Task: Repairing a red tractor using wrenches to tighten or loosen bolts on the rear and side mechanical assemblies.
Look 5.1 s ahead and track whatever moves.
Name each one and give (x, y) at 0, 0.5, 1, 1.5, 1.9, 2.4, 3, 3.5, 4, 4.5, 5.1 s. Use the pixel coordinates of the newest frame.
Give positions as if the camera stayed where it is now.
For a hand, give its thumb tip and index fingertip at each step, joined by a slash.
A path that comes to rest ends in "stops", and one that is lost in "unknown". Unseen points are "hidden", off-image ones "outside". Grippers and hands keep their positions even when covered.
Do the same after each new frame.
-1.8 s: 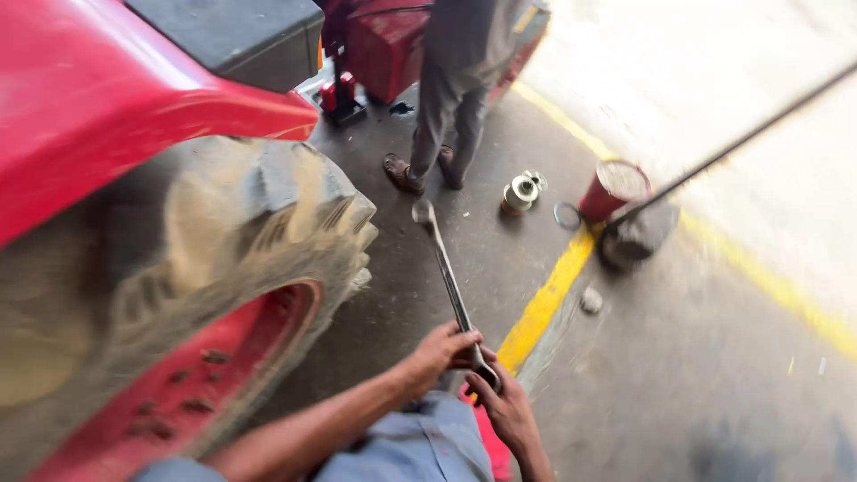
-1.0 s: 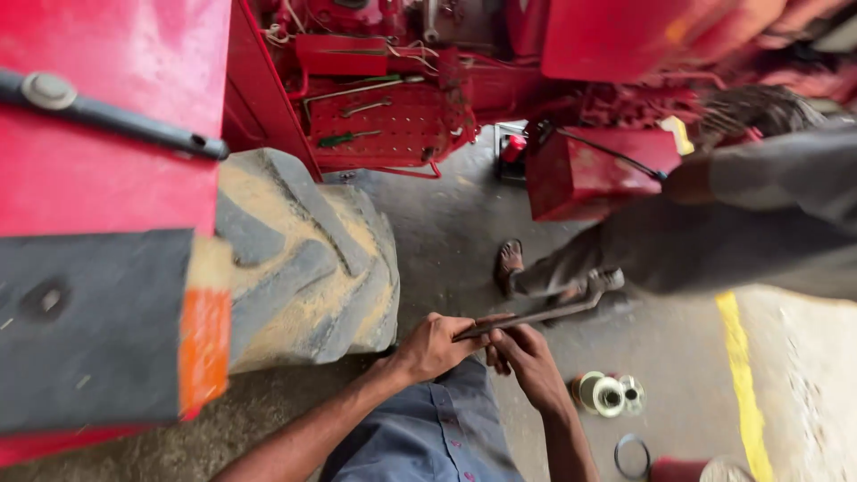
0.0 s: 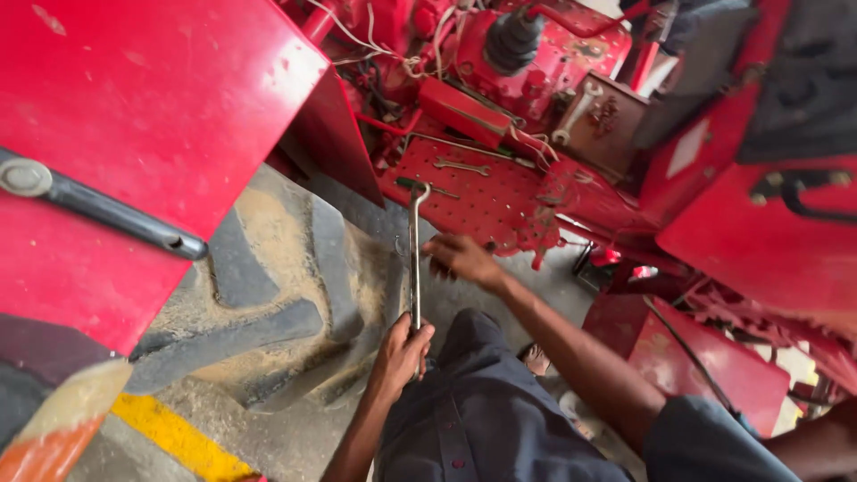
long offset ring spanner: (415, 261) (421, 228) (427, 220) (423, 234) (426, 238) (428, 234) (430, 233) (436, 208) (445, 173) stops
short thin open-end spanner: (462, 166) (462, 166) (453, 159) (475, 163) (480, 159) hidden hidden hidden hidden hidden hidden
green-handled paintbrush: hidden hidden hidden hidden hidden hidden (483, 158) (454, 211) (418, 283) stops
left hand: (429, 328)/(428, 333) (447, 269)/(444, 279) (452, 256)/(452, 264) (451, 275)/(449, 286) (452, 281)/(451, 290) (454, 279)/(452, 290) (455, 274)/(454, 284) (466, 241)/(466, 250) (465, 192)/(461, 195) (423, 185)/(422, 185) (411, 191)/(406, 188)
right hand: (427, 247)/(427, 258) (451, 166)/(448, 145) (462, 169)/(451, 143) (482, 181)/(483, 152) (483, 175)/(485, 160) (504, 144)/(516, 143) (497, 147)/(493, 156) (487, 179)/(485, 175) (404, 93)/(402, 85) (340, 68)/(338, 66) (350, 64)/(325, 43)

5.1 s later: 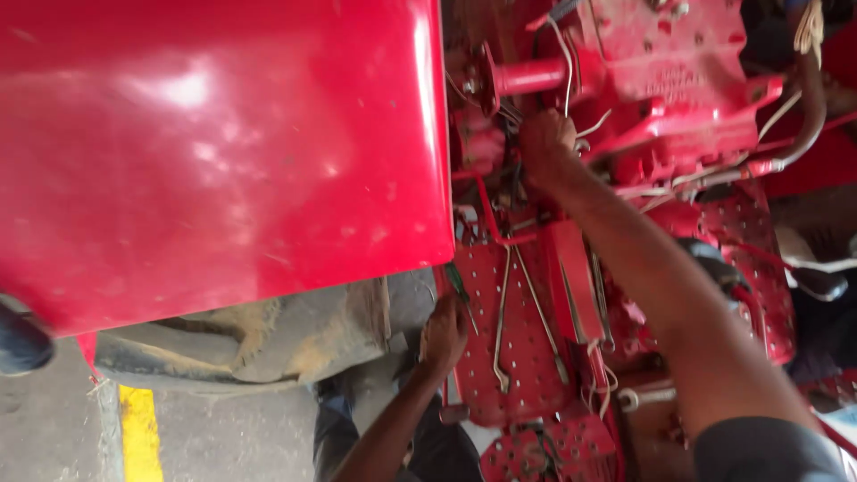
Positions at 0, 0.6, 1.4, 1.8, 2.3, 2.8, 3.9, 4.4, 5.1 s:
large open-end spanner: hidden (496, 200) (645, 101) (814, 178) (364, 438) (265, 465) outside outside outside
small shiny open-end spanner: hidden (485, 214) (644, 106) (529, 229) (374, 395) outside outside outside outside
left hand: (459, 310)/(458, 302) (476, 308)/(468, 299) (461, 320)/(455, 308) (476, 341)/(474, 333) (361, 480)/(371, 462) outside outside outside outside
right hand: (530, 151)/(529, 114) (561, 202)/(556, 172) (705, 110)/(719, 119) (709, 261)/(714, 225) outside/(324, 476) outside outside outside outside

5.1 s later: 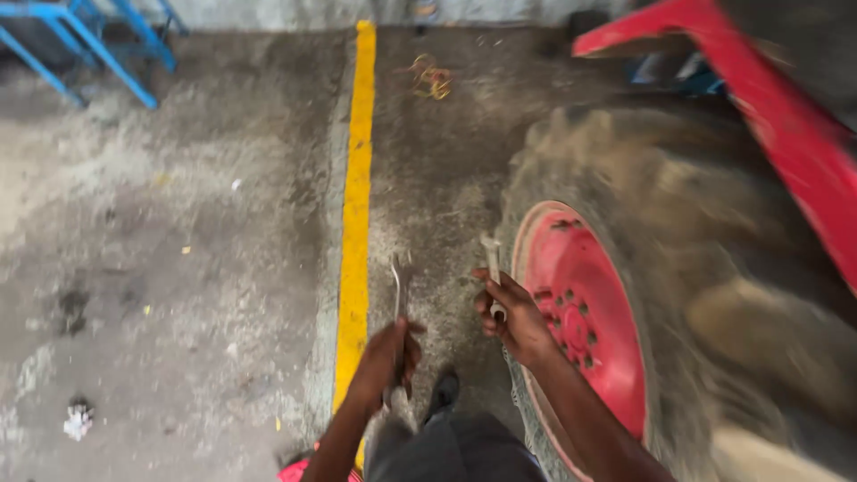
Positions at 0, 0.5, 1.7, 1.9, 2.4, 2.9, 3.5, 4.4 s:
large open-end spanner: (399, 321) (371, 126) outside outside outside (844, 44) outside outside
small shiny open-end spanner: (494, 274) (438, 111) outside outside (844, 69) outside outside hidden
left hand: (402, 325)/(420, 340) (371, 118)/(386, 125) outside outside outside (848, 43)/(841, 53) outside outside/(856, 74)
right hand: (494, 282)/(476, 275) (438, 99)/(435, 97) outside outside (835, 59)/(841, 66) outside outside outside

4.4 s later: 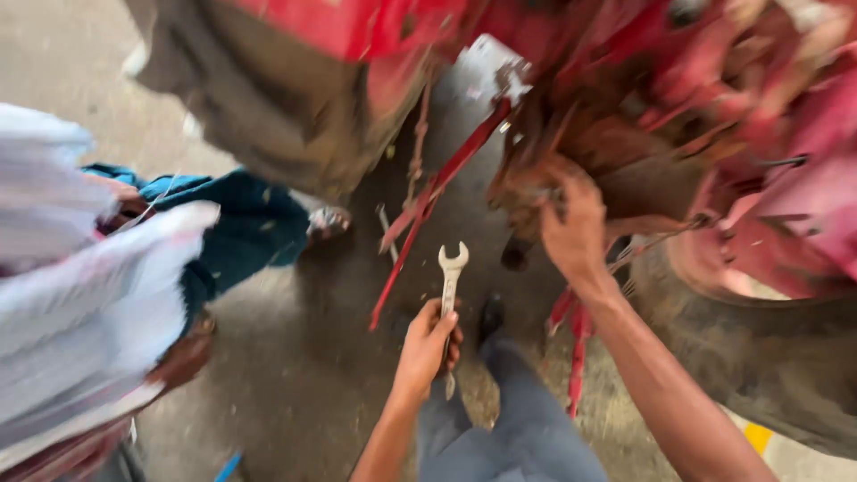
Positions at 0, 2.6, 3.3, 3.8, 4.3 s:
large open-end spanner: (449, 315) (548, 14) stops
long shiny offset ring spanner: (388, 234) hidden (590, 102) (591, 118) (495, 181)
left hand: (453, 315)/(459, 308) (544, 31)/(544, 18) outside outside (542, 10)/(540, 9)

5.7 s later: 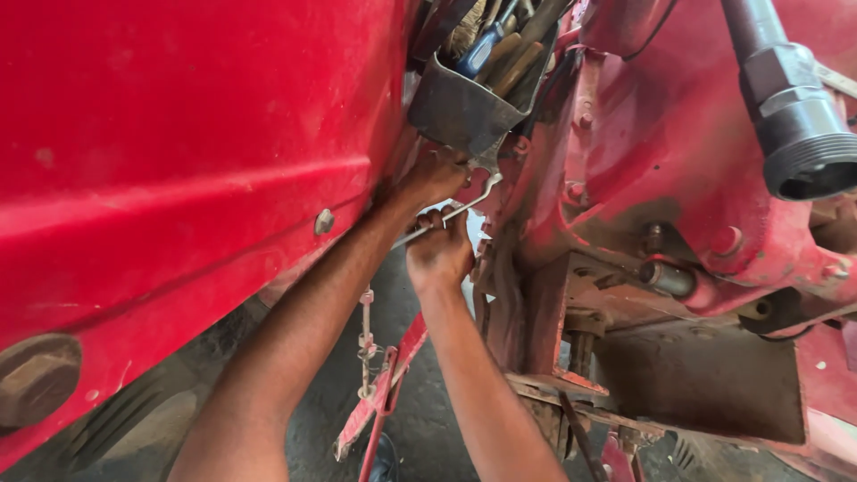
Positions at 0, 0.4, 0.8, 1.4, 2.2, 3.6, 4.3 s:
large open-end spanner: (487, 158) (482, 156) (496, 125) stops
long shiny offset ring spanner: (445, 220) (441, 218) (445, 214) (439, 228) (439, 218) (424, 212) (415, 230)
left hand: (470, 170)/(469, 167) (463, 175)/(464, 175) (407, 248)/(401, 271) (398, 244)/(392, 269) (397, 239)/(395, 262) (388, 236)/(391, 246) (396, 249)/(397, 264)
right hand: (464, 205)/(447, 206) (472, 202)/(448, 207) (473, 200)/(451, 206) (403, 252)/(378, 259) (465, 170)/(477, 173) (472, 155)/(466, 158) (467, 158)/(466, 158)

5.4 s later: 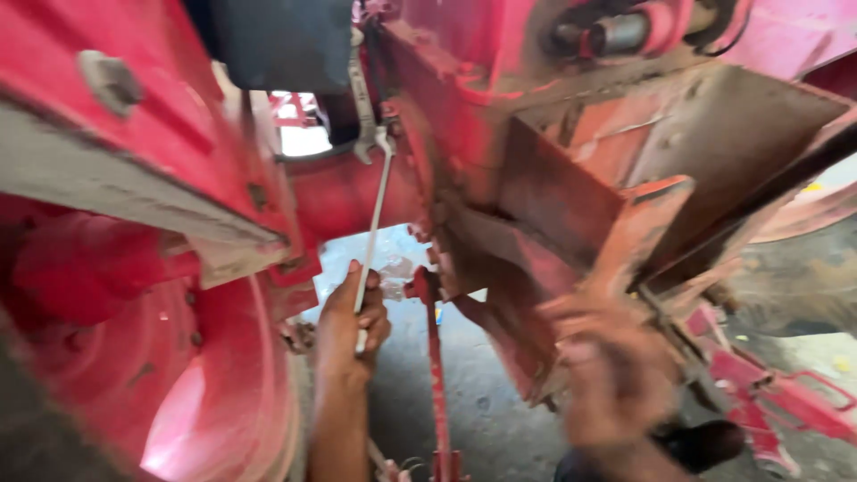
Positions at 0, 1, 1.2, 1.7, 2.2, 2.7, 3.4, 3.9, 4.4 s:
long shiny offset ring spanner: (375, 234) (381, 227) (384, 227) (404, 227) (409, 218) (413, 181) (413, 167) (413, 172) (442, 166)
left hand: (351, 264)/(371, 282) (357, 263)/(385, 282) (363, 262)/(391, 282) (386, 254)/(413, 273) (395, 249)/(420, 246) (402, 247)/(401, 203) (432, 247)/(431, 202) (430, 218)/(436, 178) (477, 207)/(479, 171)
right hand: (579, 337)/(577, 314) (374, 274)/(371, 300) (381, 272)/(376, 302) (421, 261)/(413, 295) (440, 288)/(438, 275) (410, 263)/(423, 199) (383, 268)/(378, 254) (505, 163)/(530, 128) (508, 142)/(533, 149)

